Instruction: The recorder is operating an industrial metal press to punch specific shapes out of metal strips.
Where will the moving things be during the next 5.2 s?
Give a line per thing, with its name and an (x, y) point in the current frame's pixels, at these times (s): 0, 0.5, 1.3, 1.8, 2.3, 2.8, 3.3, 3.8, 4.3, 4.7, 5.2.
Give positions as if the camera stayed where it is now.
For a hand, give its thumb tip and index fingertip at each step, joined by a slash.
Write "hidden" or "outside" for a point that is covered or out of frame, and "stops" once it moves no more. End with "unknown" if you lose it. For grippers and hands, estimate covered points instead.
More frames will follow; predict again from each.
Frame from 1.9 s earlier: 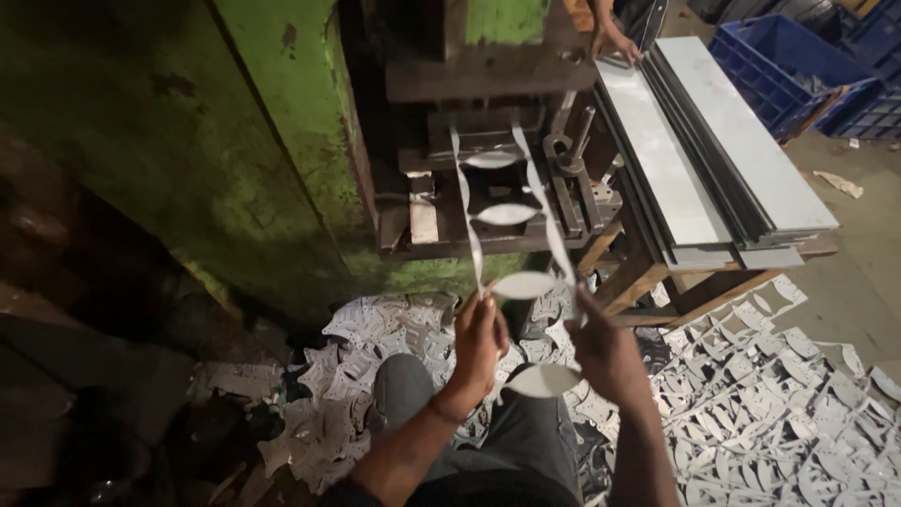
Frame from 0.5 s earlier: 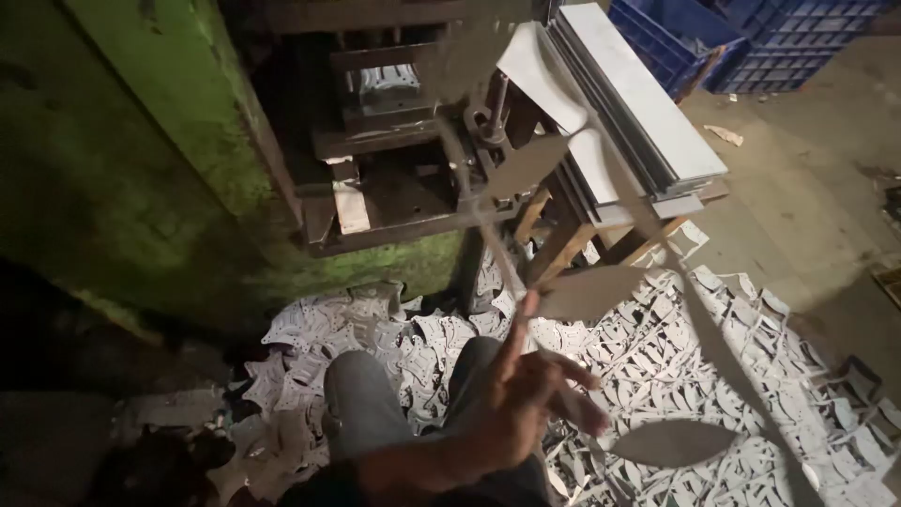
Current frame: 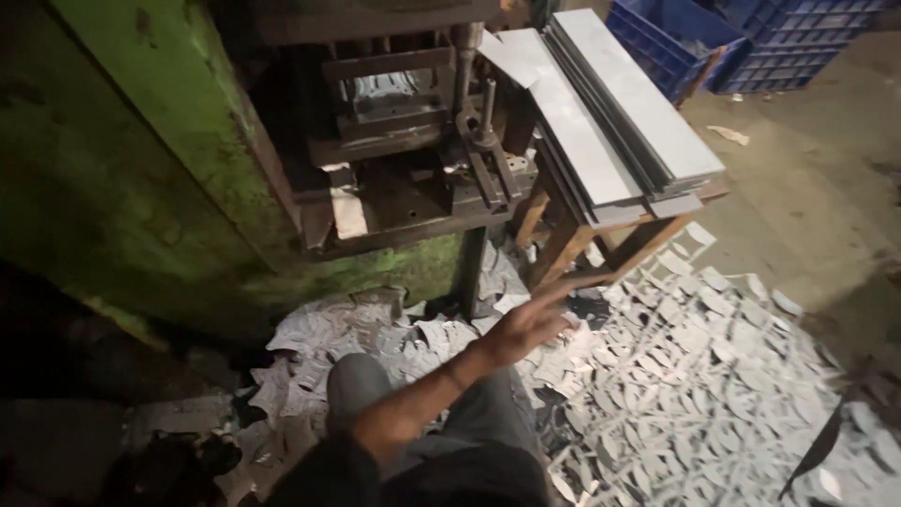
punched metal strip: hidden hidden hidden hidden hidden hidden (376, 103) (376, 103) (376, 103) (391, 122) (398, 136)
left hand: (554, 327)/(565, 294) (402, 402)/(419, 397) (412, 394)/(424, 391) (417, 391)/(427, 389) (417, 391)/(427, 388) (400, 370)/(409, 366) (408, 374)/(414, 370) (407, 365)/(413, 364) (406, 199)/(421, 218) (397, 143)/(408, 158) (401, 143)/(418, 158)

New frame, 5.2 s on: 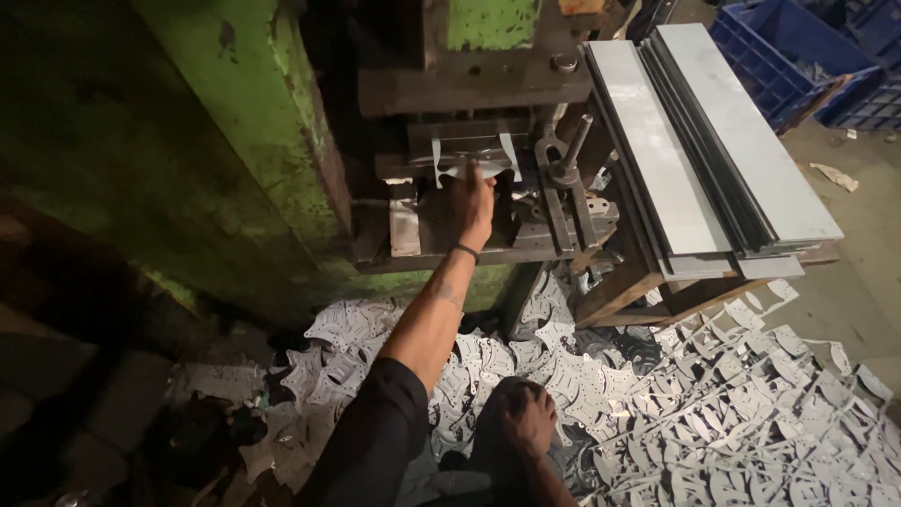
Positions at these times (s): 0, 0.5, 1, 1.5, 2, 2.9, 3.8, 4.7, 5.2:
punched metal strip: (474, 159) (470, 176) (469, 181) (479, 158) (479, 199) (469, 219) (469, 243) (467, 269) (474, 267)
left hand: (474, 160)/(489, 177) (479, 232)/(498, 243) (483, 238)/(501, 255) (451, 168)/(470, 171) (454, 235)/(471, 235) (449, 262)/(465, 262) (450, 261)/(445, 234) (460, 354)/(463, 325) (457, 352)/(462, 323)
right hand: (501, 399)/(524, 385) (499, 399)/(519, 385) (537, 308)/(541, 295) (520, 176)/(520, 168) (530, 242)/(527, 230) (524, 268)/(531, 240) (520, 232)/(522, 198) (532, 320)/(533, 283) (534, 320)/(535, 279)

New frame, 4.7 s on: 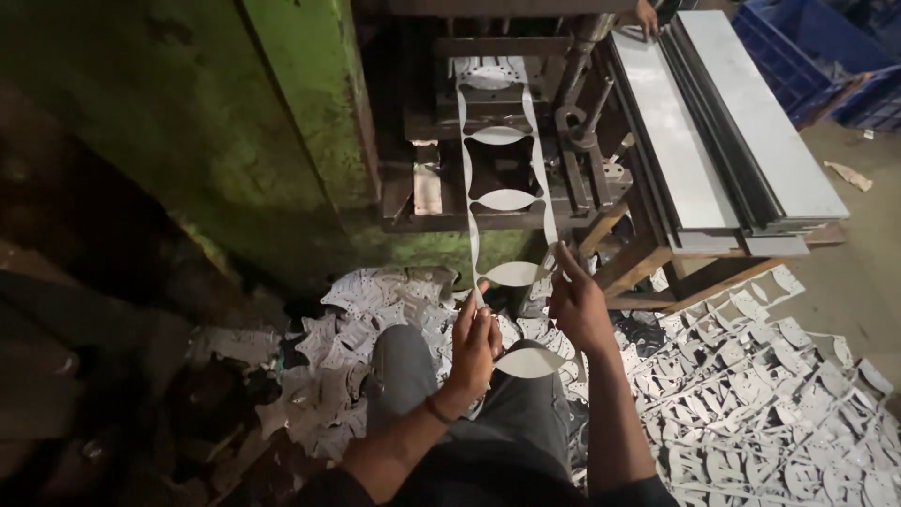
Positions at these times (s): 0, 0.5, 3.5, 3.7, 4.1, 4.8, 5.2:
left hand: (485, 307)/(487, 282) (483, 304)/(487, 280) (443, 367)/(454, 364) (450, 373)/(456, 371) (453, 371)/(458, 368) stops
right hand: (556, 277)/(559, 243) (558, 277)/(561, 240) (602, 432)/(602, 433) (548, 357)/(554, 350) (501, 370)/(515, 353) stops

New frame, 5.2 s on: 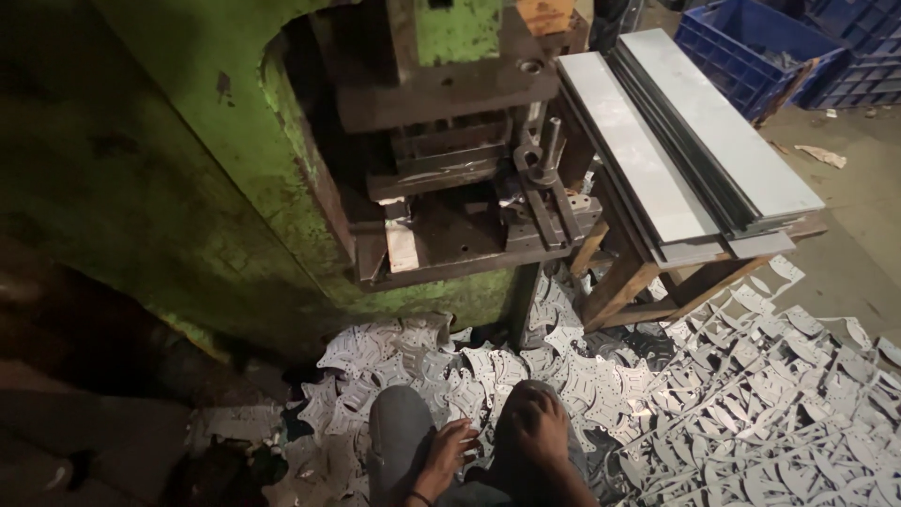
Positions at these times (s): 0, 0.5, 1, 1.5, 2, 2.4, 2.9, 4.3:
punched metal strip: (443, 140) (443, 140) (443, 140) (462, 177) (456, 177) (459, 194) stops
left hand: (465, 425)/(471, 422) (465, 424)/(471, 422) (466, 259)/(471, 289) (464, 177)/(480, 198) (473, 215)/(491, 229) (478, 242)/(496, 259) (423, 237)/(440, 234) (435, 197)/(435, 183)
right hand: (515, 417)/(520, 404) (514, 416)/(519, 401) (514, 411)/(524, 399) (510, 411)/(521, 397) (510, 413)/(522, 396) (509, 409)/(523, 393) (514, 395)/(525, 386) (516, 389)/(526, 381)

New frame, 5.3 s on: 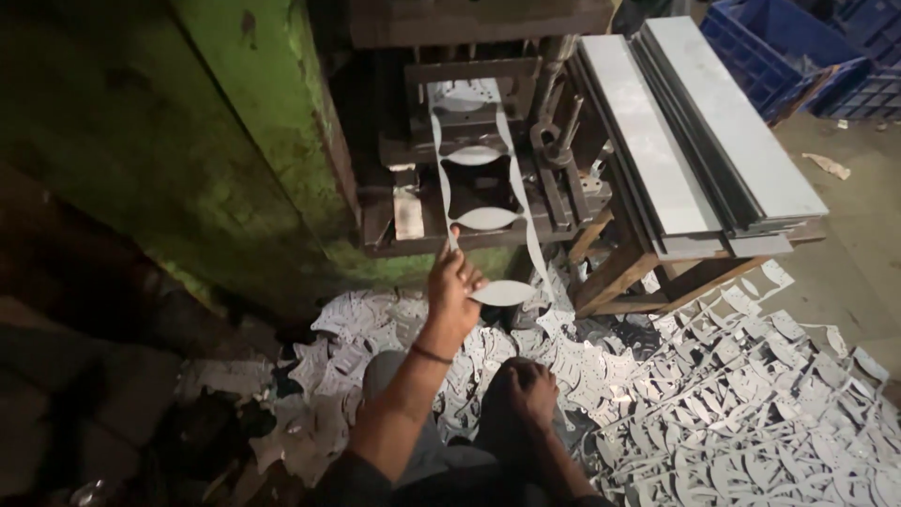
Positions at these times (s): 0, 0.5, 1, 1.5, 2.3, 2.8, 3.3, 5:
punched metal strip: (484, 204) (480, 212) (484, 212) (487, 212) (488, 232) (488, 232) (489, 236) (740, 362)
left hand: (458, 250)/(458, 228) (453, 255)/(471, 246) (457, 250)/(469, 250) (459, 241)/(458, 220) (472, 339)/(465, 306) (472, 341)/(474, 313) (472, 340)/(475, 312) outside/(705, 459)
right hand: (511, 368)/(521, 362) (570, 295)/(550, 282) (536, 255)/(531, 236) (532, 249)/(541, 215) (546, 336)/(552, 292) stops

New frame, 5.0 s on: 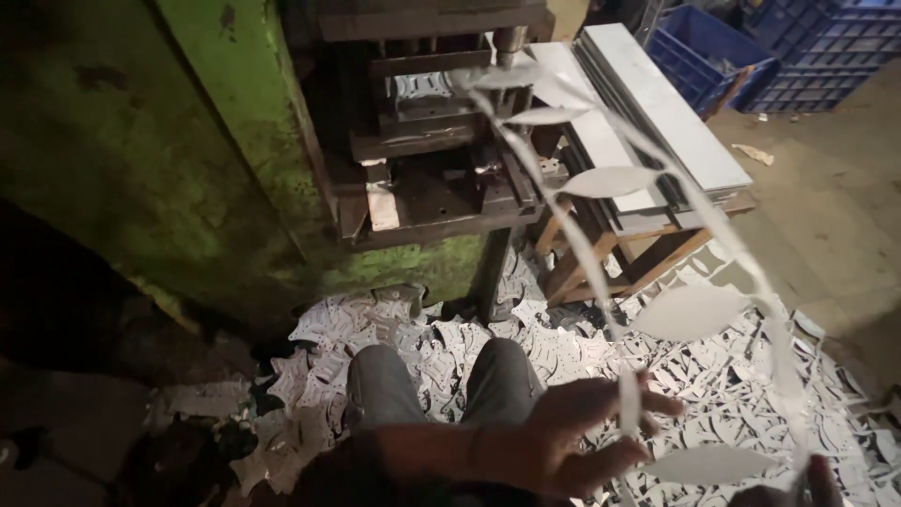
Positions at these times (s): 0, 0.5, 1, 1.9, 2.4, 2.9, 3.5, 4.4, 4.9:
punched metal strip: hidden hidden hidden hidden hidden (431, 95) (431, 95) (431, 95) (444, 135)
left hand: (639, 454)/(647, 371) (627, 380)/(652, 347) (444, 380)/(448, 383) (465, 398)/(465, 400) (465, 393)/(465, 393) (466, 393)/(466, 396) (459, 379)/(462, 383) (452, 177)/(468, 204) (443, 150)/(459, 175)

